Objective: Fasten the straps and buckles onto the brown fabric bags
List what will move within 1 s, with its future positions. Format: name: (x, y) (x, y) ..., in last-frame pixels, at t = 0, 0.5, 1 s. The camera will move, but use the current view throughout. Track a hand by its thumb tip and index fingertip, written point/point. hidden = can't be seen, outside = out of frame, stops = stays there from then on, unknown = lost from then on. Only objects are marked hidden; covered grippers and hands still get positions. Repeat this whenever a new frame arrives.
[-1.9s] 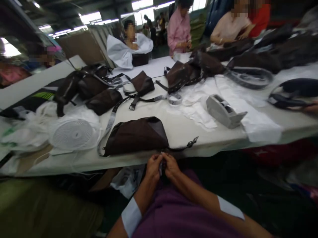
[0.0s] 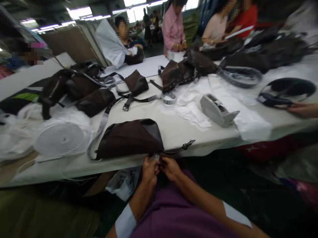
left hand: (158, 158)/(152, 154) (156, 160)/(153, 157) (143, 163)/(139, 159)
right hand: (161, 158)/(160, 157) (156, 157)/(155, 157) (160, 148)/(162, 149)

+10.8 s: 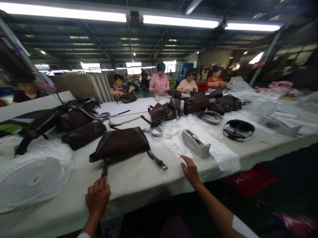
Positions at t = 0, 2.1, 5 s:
translucent plastic sleeve: hidden (190, 136) (153, 168)
right hand: (183, 162)/(180, 155) (196, 130)/(198, 130) (155, 161)/(153, 161)

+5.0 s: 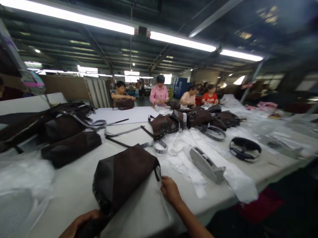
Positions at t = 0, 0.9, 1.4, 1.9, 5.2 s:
translucent plastic sleeve: (164, 198) (177, 197) (179, 205) (180, 215) hidden
right hand: (167, 188)/(164, 188) (173, 183)/(173, 183) (174, 196)/(177, 197) (171, 196)/(176, 198) unknown

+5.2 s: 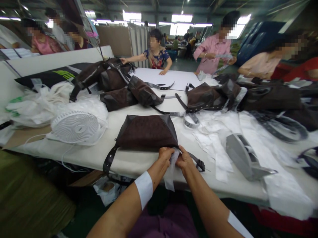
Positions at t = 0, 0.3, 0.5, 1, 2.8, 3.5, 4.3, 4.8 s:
translucent plastic sleeve: hidden (171, 170) (173, 172) (174, 162) hidden hidden hidden hidden

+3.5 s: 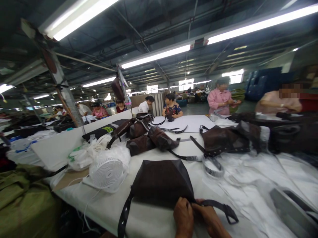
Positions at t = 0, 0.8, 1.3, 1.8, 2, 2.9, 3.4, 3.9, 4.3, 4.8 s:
translucent plastic sleeve: hidden hidden hidden (194, 221) (194, 219) (193, 213) (194, 225) outside (198, 228) hidden
left hand: (186, 205)/(191, 207) (190, 205)/(188, 205) (189, 206)/(190, 202) (194, 204)/(192, 205) (194, 208)/(193, 206) unknown
right hand: (193, 206)/(193, 205) (192, 200)/(192, 200) (195, 196)/(194, 197) (193, 199)/(194, 198) (194, 202)/(196, 200) (195, 201)/(194, 197) (196, 202)/(195, 195) unknown

